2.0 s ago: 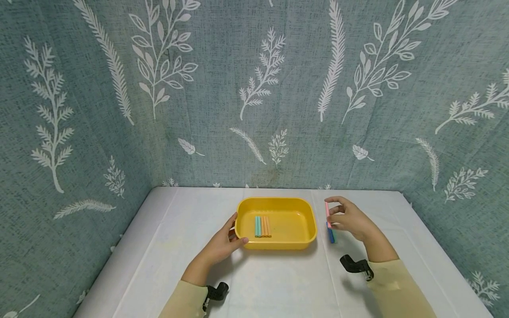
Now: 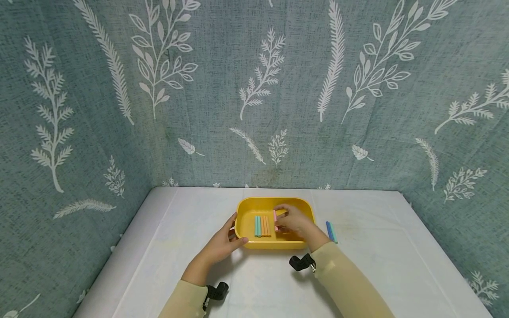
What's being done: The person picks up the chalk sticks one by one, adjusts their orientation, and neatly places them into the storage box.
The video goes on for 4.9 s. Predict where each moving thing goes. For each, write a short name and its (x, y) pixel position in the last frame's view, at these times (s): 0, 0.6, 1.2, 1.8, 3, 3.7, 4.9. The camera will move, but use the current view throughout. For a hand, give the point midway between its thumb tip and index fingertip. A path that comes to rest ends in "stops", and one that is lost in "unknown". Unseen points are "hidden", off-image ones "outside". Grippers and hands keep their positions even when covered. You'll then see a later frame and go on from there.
right hand: (267, 216) (264, 219) (264, 219) (265, 218) (286, 210) (307, 210) (325, 221)

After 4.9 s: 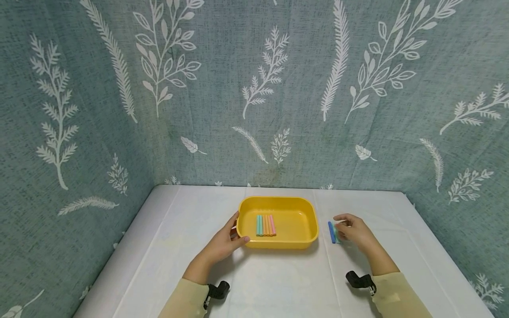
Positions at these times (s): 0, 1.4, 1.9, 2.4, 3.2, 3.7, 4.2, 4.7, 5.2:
mint green chalk stick: (335, 231) (335, 231) (335, 232) (340, 232) (335, 220) (321, 214) (303, 212) (290, 214) (281, 220)
right hand: (327, 221) (326, 227) (327, 227) (330, 224) (325, 214) (312, 206) (295, 206) (281, 209) (273, 214)

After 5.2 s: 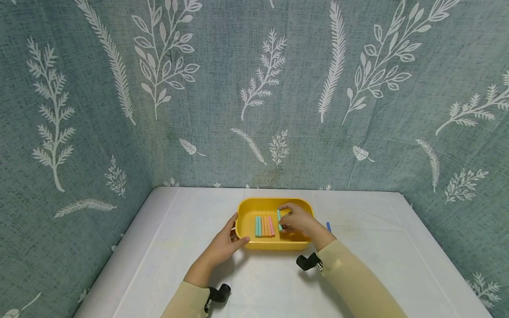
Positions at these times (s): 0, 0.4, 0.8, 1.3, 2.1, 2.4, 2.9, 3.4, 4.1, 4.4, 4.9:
right hand: (271, 215) (268, 218) (267, 220) (267, 219) (267, 221) (267, 222) (269, 221) (275, 217) (297, 212) (308, 211) (319, 215)

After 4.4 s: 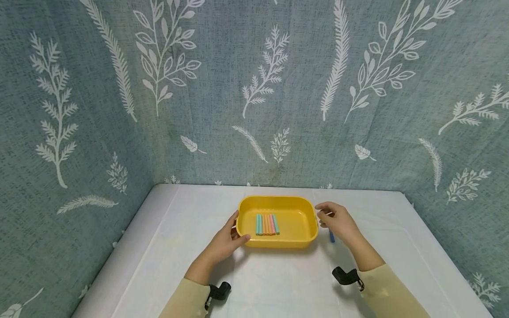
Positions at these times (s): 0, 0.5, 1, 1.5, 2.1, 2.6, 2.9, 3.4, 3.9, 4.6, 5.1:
dark blue chalk stick: (332, 234) (332, 234) (332, 234) (332, 234) (330, 231) (332, 232) (333, 229) (331, 218) (316, 212) (296, 211) (287, 215)
right hand: (309, 209) (320, 214) (323, 219) (322, 222) (320, 227) (322, 227) (324, 224) (321, 213) (306, 205) (287, 205) (278, 209)

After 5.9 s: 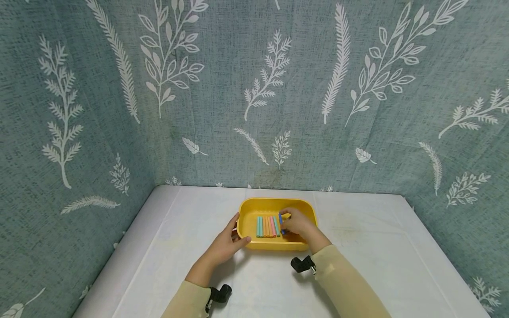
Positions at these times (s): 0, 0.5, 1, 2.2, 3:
right hand: (273, 219) (272, 221) (272, 221) (275, 219) (292, 214)

